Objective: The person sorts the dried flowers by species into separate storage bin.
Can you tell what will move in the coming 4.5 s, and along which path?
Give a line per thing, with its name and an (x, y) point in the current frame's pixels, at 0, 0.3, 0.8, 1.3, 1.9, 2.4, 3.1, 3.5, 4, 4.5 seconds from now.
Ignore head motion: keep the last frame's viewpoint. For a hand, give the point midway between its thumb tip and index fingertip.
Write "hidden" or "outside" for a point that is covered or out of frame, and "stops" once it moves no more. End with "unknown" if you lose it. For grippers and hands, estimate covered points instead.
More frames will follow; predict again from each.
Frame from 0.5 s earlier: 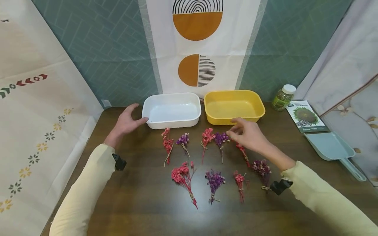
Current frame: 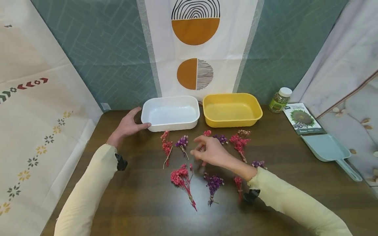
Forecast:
slender red dried flower sprig: (167, 147) (167, 147) (167, 147) (167, 147) (165, 146) (165, 146) (166, 144) (173, 130) (173, 116) (170, 110)
right hand: (191, 148) (176, 153) (166, 153) (165, 153) (164, 153) (165, 153) (166, 147) (173, 133) (175, 121) (173, 112)

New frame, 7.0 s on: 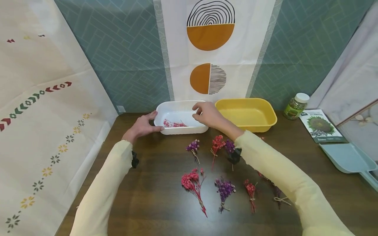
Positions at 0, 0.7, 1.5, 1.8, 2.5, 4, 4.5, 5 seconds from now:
small red dried flower bunch: (217, 145) (217, 145) (215, 145) (215, 145) (213, 145) (200, 118) (193, 111) (185, 106)
right hand: (191, 114) (217, 146) (214, 147) (212, 146) (213, 146) (200, 119) (194, 112) (186, 107)

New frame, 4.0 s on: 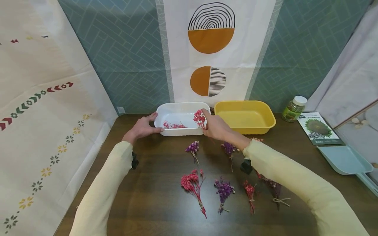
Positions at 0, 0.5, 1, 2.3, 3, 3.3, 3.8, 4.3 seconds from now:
small red dried flower bunch: (200, 119) (193, 113) (185, 107) (184, 117) stops
red dried flower bunch with tan buds: (256, 140) (256, 140) (256, 140) (256, 140) (256, 140) (256, 140) (256, 140) (252, 151)
right hand: (200, 120) (194, 113) (186, 108) (185, 112) (233, 124) (253, 140) (259, 152) (254, 153)

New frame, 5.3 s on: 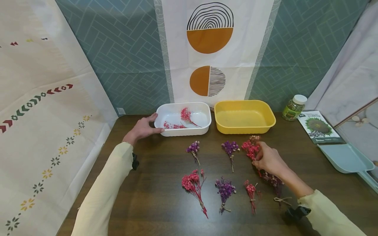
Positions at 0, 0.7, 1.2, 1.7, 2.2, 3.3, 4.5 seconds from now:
red dried flower bunch with tan buds: (251, 150) (250, 146) (246, 142) (237, 136) (225, 131) (198, 116) (183, 113)
right hand: (253, 153) (252, 149) (248, 144) (239, 138) (228, 134) (202, 117) (183, 113)

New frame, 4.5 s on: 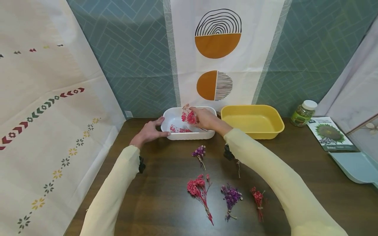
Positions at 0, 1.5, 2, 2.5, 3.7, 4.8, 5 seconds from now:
red dried flower bunch with tan buds: (190, 117) (187, 123) stops
right hand: (190, 117) (190, 118) (201, 128) (207, 156) (200, 193) (201, 196) (202, 196)

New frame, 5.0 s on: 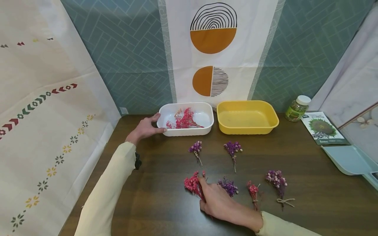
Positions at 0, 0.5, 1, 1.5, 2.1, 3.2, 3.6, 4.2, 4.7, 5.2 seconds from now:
large red dried flower bunch: (194, 186) (194, 183) (197, 168) (199, 153) (200, 131) (194, 108) (192, 106) (190, 112) (190, 114) (190, 116)
right hand: (198, 191) (198, 188) (201, 174) (203, 159) (203, 136) (197, 109) (195, 107) (193, 111) (193, 114) (194, 115)

